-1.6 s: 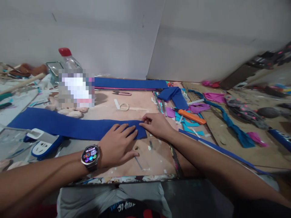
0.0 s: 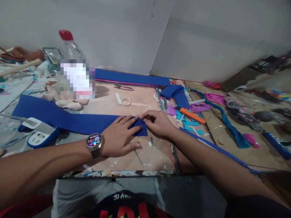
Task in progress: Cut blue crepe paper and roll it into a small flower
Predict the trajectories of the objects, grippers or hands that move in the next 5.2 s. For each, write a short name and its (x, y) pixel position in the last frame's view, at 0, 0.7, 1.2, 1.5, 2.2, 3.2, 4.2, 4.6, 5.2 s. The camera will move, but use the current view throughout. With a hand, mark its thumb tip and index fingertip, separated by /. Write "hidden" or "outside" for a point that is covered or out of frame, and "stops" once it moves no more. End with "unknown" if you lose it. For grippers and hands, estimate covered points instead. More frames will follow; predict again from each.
left hand: (141, 147)/(142, 127) (141, 147)/(142, 127) (141, 146)/(139, 123) (141, 145)/(138, 121) (141, 145)/(138, 121) (140, 143)/(139, 122) (141, 141)/(140, 125) stops

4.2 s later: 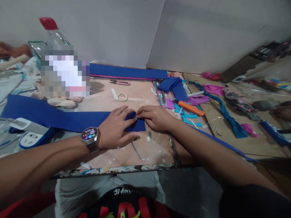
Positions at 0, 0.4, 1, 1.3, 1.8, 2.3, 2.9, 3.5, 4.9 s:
right hand: (145, 117)/(135, 119) (145, 117)/(135, 119) (145, 117)/(136, 119) (145, 117)/(135, 119) (146, 117)/(136, 116) (147, 114)/(137, 112) (144, 115)/(140, 114) (142, 120)/(134, 119) (141, 120)/(134, 119)

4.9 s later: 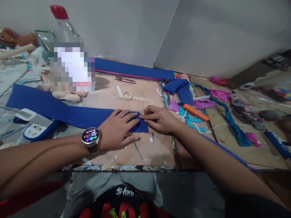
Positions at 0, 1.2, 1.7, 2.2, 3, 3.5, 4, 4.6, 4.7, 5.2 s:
right hand: (146, 120)/(138, 118) (153, 118)/(149, 124) (147, 118)/(142, 115) (146, 119)/(141, 116) (148, 121)/(139, 120) (148, 120)/(139, 121) (148, 121)/(138, 121) (148, 120)/(142, 121) stops

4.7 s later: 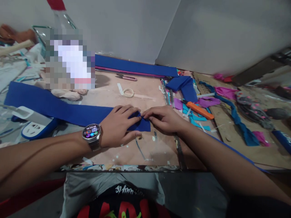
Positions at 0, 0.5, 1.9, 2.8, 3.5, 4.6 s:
right hand: (151, 118)/(144, 118) (152, 117)/(143, 121) (145, 117)/(139, 118) (145, 119)/(139, 119) (144, 118)/(139, 115) (144, 119)/(139, 117)

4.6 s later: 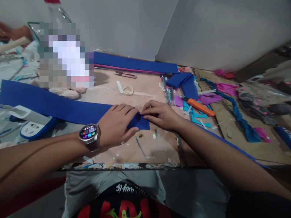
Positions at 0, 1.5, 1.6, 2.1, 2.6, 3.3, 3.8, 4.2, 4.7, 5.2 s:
left hand: (139, 128)/(139, 113) (141, 134)/(141, 118) stops
right hand: (145, 117)/(139, 115) (150, 121)/(147, 123) (151, 122)/(150, 125) (152, 122)/(145, 125) (150, 121)/(137, 117) (149, 120)/(137, 115) (150, 120)/(137, 115) (149, 120)/(137, 115) (152, 117)/(140, 117) (152, 117)/(138, 116)

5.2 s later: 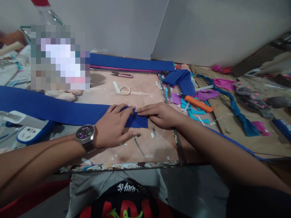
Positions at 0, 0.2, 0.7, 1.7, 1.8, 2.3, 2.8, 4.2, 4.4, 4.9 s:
left hand: (139, 133)/(137, 110) (139, 133)/(137, 111) (138, 134)/(137, 114) (138, 134)/(141, 114) (138, 134)/(141, 114) (138, 133)/(140, 112) (133, 117)/(133, 118) (130, 111)/(132, 106) stops
right hand: (150, 116)/(135, 116) (149, 115)/(135, 115) (149, 115)/(134, 114) (149, 116)/(141, 115) (148, 116)/(141, 115) (148, 115)/(143, 117) (144, 119)/(140, 121) (136, 128)/(140, 127) (135, 128)/(141, 128) (134, 128)/(136, 123)

